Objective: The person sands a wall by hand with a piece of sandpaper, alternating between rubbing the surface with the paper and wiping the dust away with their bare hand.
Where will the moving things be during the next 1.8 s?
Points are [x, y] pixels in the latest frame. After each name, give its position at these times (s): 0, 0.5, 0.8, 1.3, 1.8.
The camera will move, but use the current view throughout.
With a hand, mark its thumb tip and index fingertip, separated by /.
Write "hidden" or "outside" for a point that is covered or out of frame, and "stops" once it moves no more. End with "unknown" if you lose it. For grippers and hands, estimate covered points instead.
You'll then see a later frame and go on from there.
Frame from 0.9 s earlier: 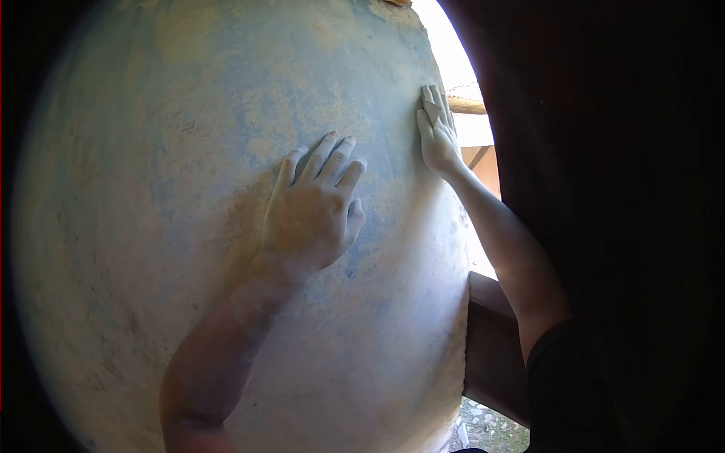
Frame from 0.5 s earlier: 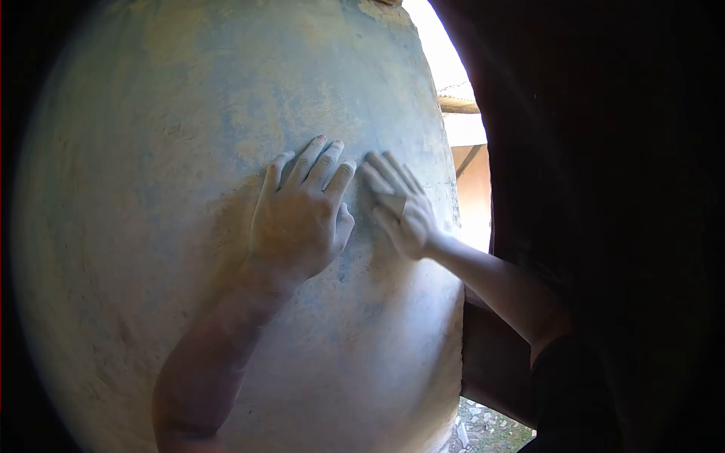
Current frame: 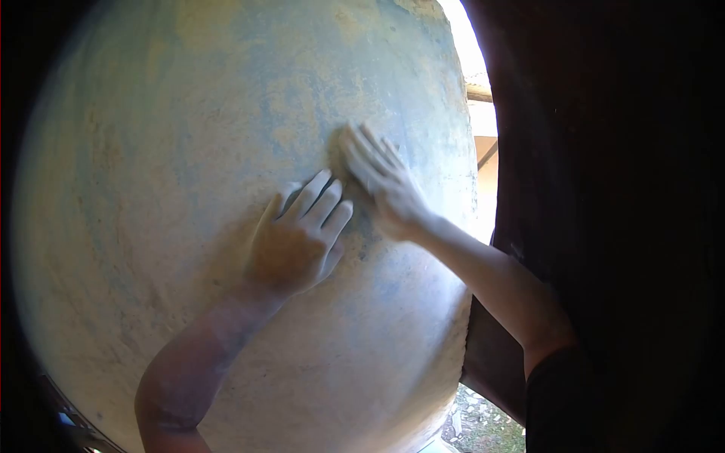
small piece of sandpaper: [369, 179] [398, 70] [281, 212] [283, 112] [353, 225]
left hand: [330, 228]/[341, 201] [214, 203]/[227, 159] [172, 199]/[176, 149] [162, 226]/[163, 184] [226, 348]/[225, 317]
right hand: [345, 182]/[340, 136] [377, 69]/[397, 47] [270, 220]/[244, 177] [249, 120]/[255, 71] [325, 228]/[343, 187]

